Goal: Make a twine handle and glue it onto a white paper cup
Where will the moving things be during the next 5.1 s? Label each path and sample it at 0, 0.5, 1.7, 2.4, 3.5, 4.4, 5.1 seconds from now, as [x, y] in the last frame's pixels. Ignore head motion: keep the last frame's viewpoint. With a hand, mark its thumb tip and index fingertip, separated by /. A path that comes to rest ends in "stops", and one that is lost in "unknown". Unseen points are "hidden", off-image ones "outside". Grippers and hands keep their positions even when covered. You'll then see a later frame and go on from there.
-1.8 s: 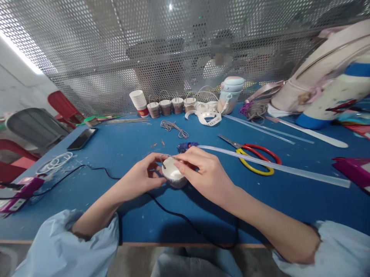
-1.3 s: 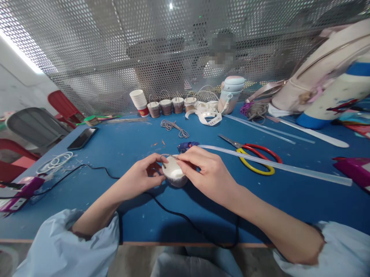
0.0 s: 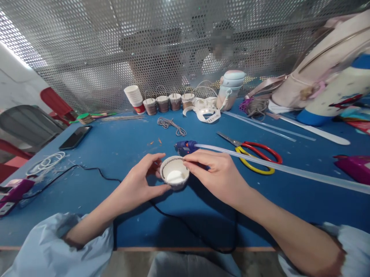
short twine handle: [169, 160] [169, 165] [168, 160] [168, 161] [177, 161] stops
left hand: [169, 184]/[166, 157] [174, 188]/[170, 162] [161, 185]/[174, 158] [162, 184]/[177, 157] [174, 157]/[171, 166] [173, 161]/[172, 169] [175, 160]/[177, 168]
right hand: [186, 162]/[179, 165] [186, 161]/[178, 163] [183, 161]/[176, 162] [181, 162]/[174, 162] [177, 185]/[175, 162] [178, 183]/[176, 160] [180, 182]/[177, 158]

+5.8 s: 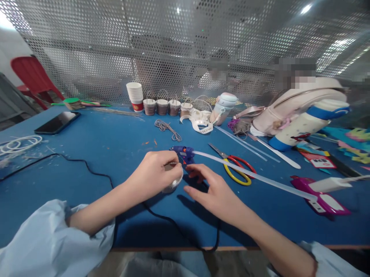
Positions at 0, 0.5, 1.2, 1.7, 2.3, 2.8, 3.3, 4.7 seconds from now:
twine-wrapped white paper cup: [174, 178] [169, 172] [175, 175] [177, 174] [178, 176] stops
short twine handle: [172, 162] [169, 160] [179, 164] [181, 163] [179, 163] [179, 163] [175, 165] [173, 165]
blue hot glue gun: [184, 153] [184, 153] [183, 155] [180, 152] [197, 153] [212, 154] [210, 155] [221, 162]
left hand: [177, 164]/[179, 173] [160, 161]/[167, 148] [176, 191]/[172, 162] [180, 190]/[173, 163] [127, 113]/[127, 113] [175, 159]/[182, 152] [177, 159]/[180, 159] [175, 161]/[177, 160]
right hand: [185, 186]/[185, 169] [177, 182]/[176, 165] [188, 165]/[187, 160] [175, 161]/[171, 154] [191, 160]/[188, 162] [201, 161]/[199, 164] [201, 163]/[200, 168] [208, 173]/[215, 189]

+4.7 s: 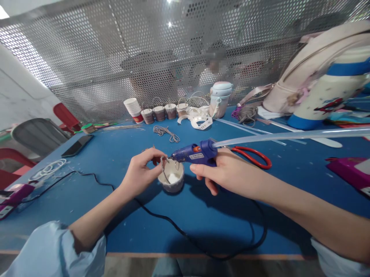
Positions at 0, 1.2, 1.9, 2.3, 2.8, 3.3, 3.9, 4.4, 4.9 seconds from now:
right hand: [192, 167]/[202, 184] [191, 167]/[205, 180] [191, 166]/[207, 179] [192, 165]/[209, 176] [192, 165]/[209, 175] [193, 164]/[211, 176] [195, 166]/[212, 179] [193, 164]/[217, 179] [195, 167]/[213, 179]

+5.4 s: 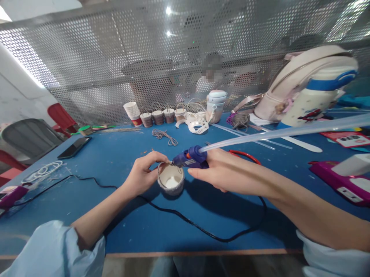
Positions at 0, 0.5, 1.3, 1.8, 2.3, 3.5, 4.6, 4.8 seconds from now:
blue hot glue gun: [192, 158] [187, 158] [186, 156] [183, 155] [185, 154] [183, 154] stops
right hand: [191, 170]/[199, 176] [187, 169]/[188, 173] [187, 169]/[195, 173] [186, 168]/[195, 174] [187, 167]/[193, 171] [185, 167]/[193, 172] [185, 169]/[194, 175] [183, 169]/[191, 173]

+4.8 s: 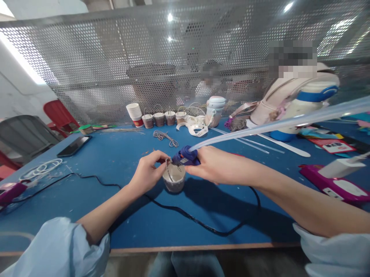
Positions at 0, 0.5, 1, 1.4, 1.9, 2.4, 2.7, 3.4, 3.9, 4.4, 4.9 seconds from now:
twine-wrapped white paper cup: [174, 177] [174, 176] [175, 177] [175, 177] [174, 177] [173, 177] [171, 177] [171, 178] [170, 177] [168, 176] [173, 168]
short twine handle: [167, 166] [167, 167] [167, 167] [167, 168] [167, 168] [168, 169] [165, 169] [165, 168] [165, 167] [163, 166] [174, 153]
blue hot glue gun: [187, 156] [202, 144] [191, 152] [190, 152] [187, 153] [183, 152] [181, 151] [179, 153] [179, 153] [181, 151] [197, 147]
right hand: [187, 168]/[195, 172] [196, 158]/[212, 167] [181, 162]/[187, 167] [181, 163]/[187, 168] [180, 163]/[183, 163] [178, 162]/[177, 159] [177, 162]/[176, 159] [176, 163]/[175, 160] [175, 162]/[173, 157] [177, 160]/[176, 159] [188, 158]/[190, 160]

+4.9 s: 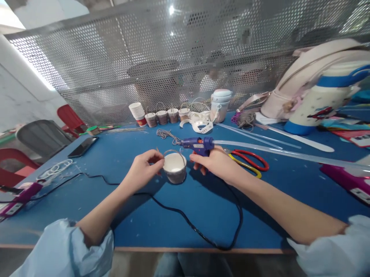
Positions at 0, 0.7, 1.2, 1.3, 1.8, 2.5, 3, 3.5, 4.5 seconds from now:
twine-wrapped white paper cup: [175, 168] [175, 167] [179, 168] [180, 169] [179, 171] [175, 173] stops
short twine handle: [175, 152] [173, 154] [178, 155] [179, 156] [176, 161] [169, 163] stops
blue hot glue gun: [199, 145] [199, 150] [202, 151] [201, 150] [197, 152] [191, 152] [190, 153] [189, 152] [201, 156]
left hand: [165, 161]/[165, 163] [164, 168]/[167, 158] [171, 175]/[172, 157] [172, 175]/[173, 157] [169, 167]/[173, 157] [169, 159]/[171, 159] [166, 161]/[169, 161] stops
right hand: [190, 156]/[192, 159] [187, 159]/[187, 163] [190, 157]/[191, 164] [190, 156]/[190, 162] [187, 158]/[186, 160] [185, 160]/[184, 161] [186, 160]/[185, 158] [186, 161]/[186, 160] [194, 166]/[205, 181]

